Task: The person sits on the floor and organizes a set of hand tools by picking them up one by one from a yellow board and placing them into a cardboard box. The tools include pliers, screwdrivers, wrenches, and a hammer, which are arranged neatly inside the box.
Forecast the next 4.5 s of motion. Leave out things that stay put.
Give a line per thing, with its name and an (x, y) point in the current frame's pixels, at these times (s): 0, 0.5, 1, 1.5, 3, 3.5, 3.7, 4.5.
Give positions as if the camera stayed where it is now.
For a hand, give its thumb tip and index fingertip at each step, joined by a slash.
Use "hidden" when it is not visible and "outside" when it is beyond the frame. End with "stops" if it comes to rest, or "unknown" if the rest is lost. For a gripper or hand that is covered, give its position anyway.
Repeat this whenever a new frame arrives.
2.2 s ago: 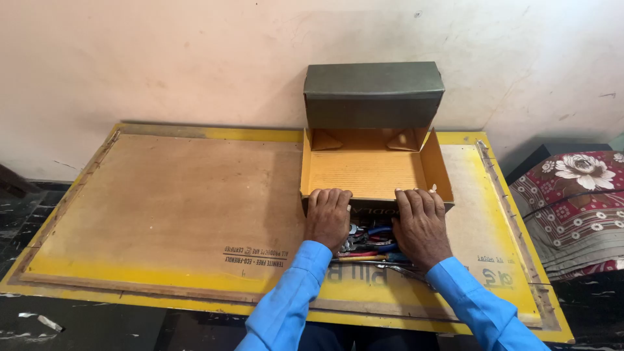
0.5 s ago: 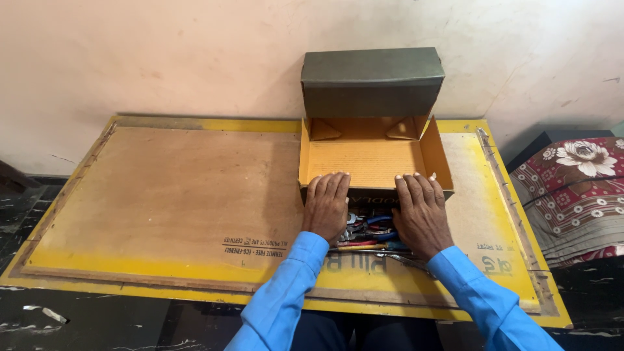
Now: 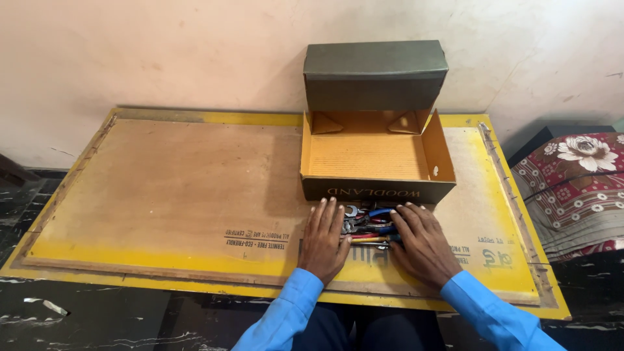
blue-handled pliers: (371, 217) (372, 228) (368, 222) (365, 222) (360, 234) (359, 234) (365, 223) (373, 220)
metal T-handle socket wrench: (371, 245) (365, 245) (364, 247) (362, 247) (351, 251) (352, 246) (363, 249) (363, 249)
left hand: (348, 237)/(339, 205) (348, 248)/(341, 217) (341, 248)/(333, 215) (341, 249)/(333, 217) (347, 250)/(333, 218) (339, 248)/(330, 218) (336, 247)/(326, 215) (332, 245)/(328, 220)
right hand: (392, 245)/(396, 211) (379, 252)/(390, 215) (381, 227)/(392, 216) (385, 215)/(392, 204) (363, 251)/(374, 228) (370, 251)/(371, 226) (375, 222)/(377, 204) (392, 242)/(385, 221)

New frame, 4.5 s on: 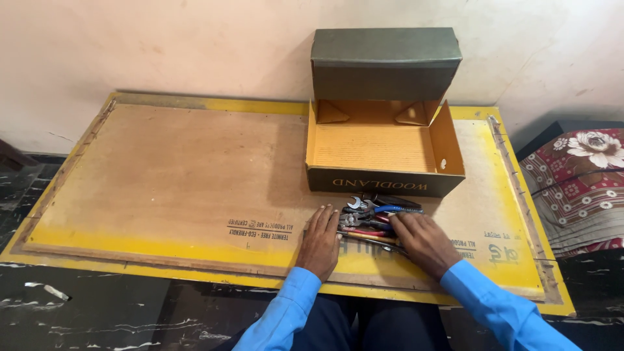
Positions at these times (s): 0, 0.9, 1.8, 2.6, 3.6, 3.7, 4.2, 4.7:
blue-handled screwdriver with yellow shaft: (374, 239) (374, 239) (374, 239) (379, 234) (379, 203) (378, 205) (375, 218) (377, 222)
blue-handled pliers: (380, 213) (378, 212) (376, 208) (368, 201) stops
left hand: (338, 237)/(335, 211) (346, 235)/(335, 205) (334, 231)/(334, 203) (338, 235)/(341, 229) (329, 218)/(331, 203) (329, 220)/(331, 204) (332, 234)/(330, 209) (328, 250)/(317, 227)
right hand: (400, 235)/(393, 213) (391, 249)/(398, 211) (408, 216)/(406, 194) (406, 223)/(411, 205) (406, 212)/(399, 201) (403, 215)/(397, 203) (400, 225)/(389, 206) (405, 257)/(404, 237)

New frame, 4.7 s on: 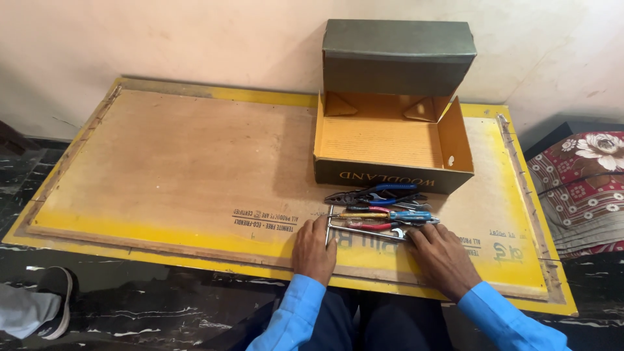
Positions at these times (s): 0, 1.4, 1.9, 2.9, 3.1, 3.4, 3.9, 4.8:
blue-handled screwdriver with yellow shaft: (384, 215) (384, 215) (384, 215) (384, 215) (384, 215) (381, 213) (378, 223) (386, 228)
metal T-handle socket wrench: (371, 233) (377, 201) (393, 209) (393, 209) (393, 209) (386, 208) (388, 214) (386, 229)
red-handled pliers: (378, 219) (378, 219) (378, 219) (378, 219) (378, 219) (382, 222) (376, 229) (386, 234)
large silver open-ended spanner: (409, 233) (410, 245) (420, 245) hidden hidden hidden hidden (403, 210)
left hand: (334, 241)/(324, 217) (340, 227)/(339, 205) (340, 241)/(343, 221) (359, 238)/(362, 213) (357, 224)/(359, 197) (370, 207)/(363, 185) (366, 216)/(363, 190) (348, 242)/(342, 219)
right hand: (412, 250)/(412, 230) (416, 208)/(411, 197) (437, 250)/(439, 238) (429, 233)/(428, 229) (422, 210)/(410, 197) (396, 206)/(395, 183) (382, 217)/(399, 184) (419, 238)/(421, 214)

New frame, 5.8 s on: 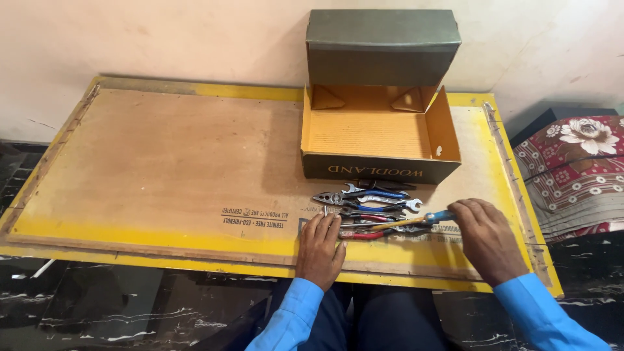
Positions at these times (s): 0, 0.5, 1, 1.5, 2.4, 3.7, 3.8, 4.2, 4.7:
blue-handled screwdriver with yellow shaft: (411, 221) (422, 222) (365, 261) (358, 261) (349, 249) (359, 249) (361, 248) stops
left hand: (344, 245)/(336, 217) (343, 243)/(335, 220) (359, 239)/(379, 233) (361, 240)/(370, 233) (345, 228)/(357, 224) (361, 229)/(362, 221) (360, 227)/(364, 219) (366, 230)/(364, 218) (372, 240)/(375, 224)
right hand: (461, 220)/(456, 206) (463, 264)/(464, 252) (393, 322)/(371, 303) (372, 302)/(349, 294) (358, 290)/(347, 268) (368, 292)/(361, 262) (371, 288)/(365, 260) stops

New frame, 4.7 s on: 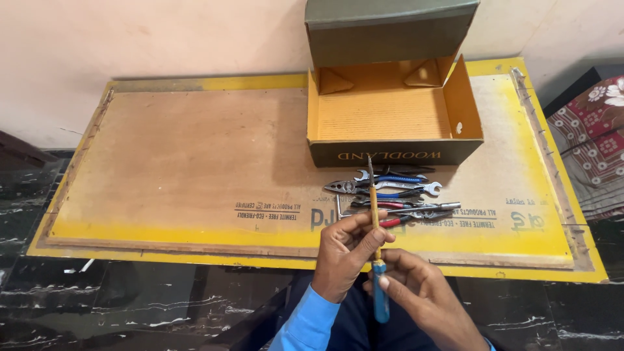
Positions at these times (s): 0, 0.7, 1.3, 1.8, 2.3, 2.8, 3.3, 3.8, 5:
blue-handled screwdriver with yellow shaft: (376, 240) (357, 117) (324, 111) (320, 108) (322, 114) stops
left hand: (381, 233)/(385, 214) (323, 143)/(317, 122) (315, 134)/(301, 108) (314, 136)/(303, 111) (321, 138)/(323, 143) (420, 318)/(415, 327) (459, 334)/(456, 326) (390, 227)/(388, 216) (384, 225)/(380, 215)
right hand: (383, 279)/(377, 256) (360, 122)/(357, 124) (322, 119)/(330, 109) (317, 135)/(330, 123) (332, 113)/(341, 92) (406, 171)/(412, 151) (412, 181)/(412, 163) (409, 183)/(412, 170) (388, 201)/(386, 178)

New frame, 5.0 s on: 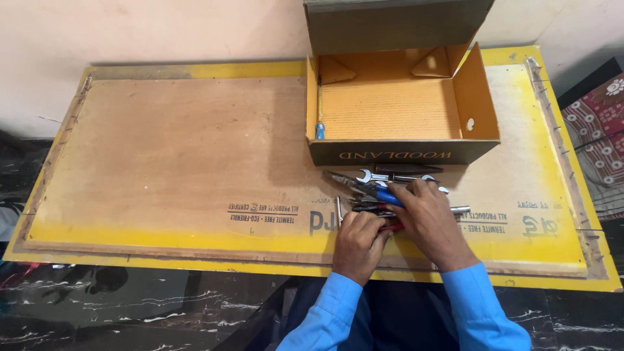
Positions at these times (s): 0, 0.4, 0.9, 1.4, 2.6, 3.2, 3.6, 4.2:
blue-handled pliers: (374, 192) (395, 206) (370, 254) (378, 255) (381, 263) (393, 272) (386, 260) (382, 250)
left hand: (388, 232)/(384, 222) (376, 220)/(381, 211) (347, 222)/(379, 210) (356, 223)/(388, 218) (353, 228)/(379, 219) (368, 235)/(390, 228) (362, 230)/(383, 206) (388, 247)/(385, 210)
right hand: (393, 207)/(391, 182) (413, 239)/(405, 224) (407, 289)/(362, 277) (417, 292)/(374, 275) (420, 306)/(364, 301) (427, 301)/(369, 302) (418, 300)/(368, 302) (371, 303)/(375, 266)

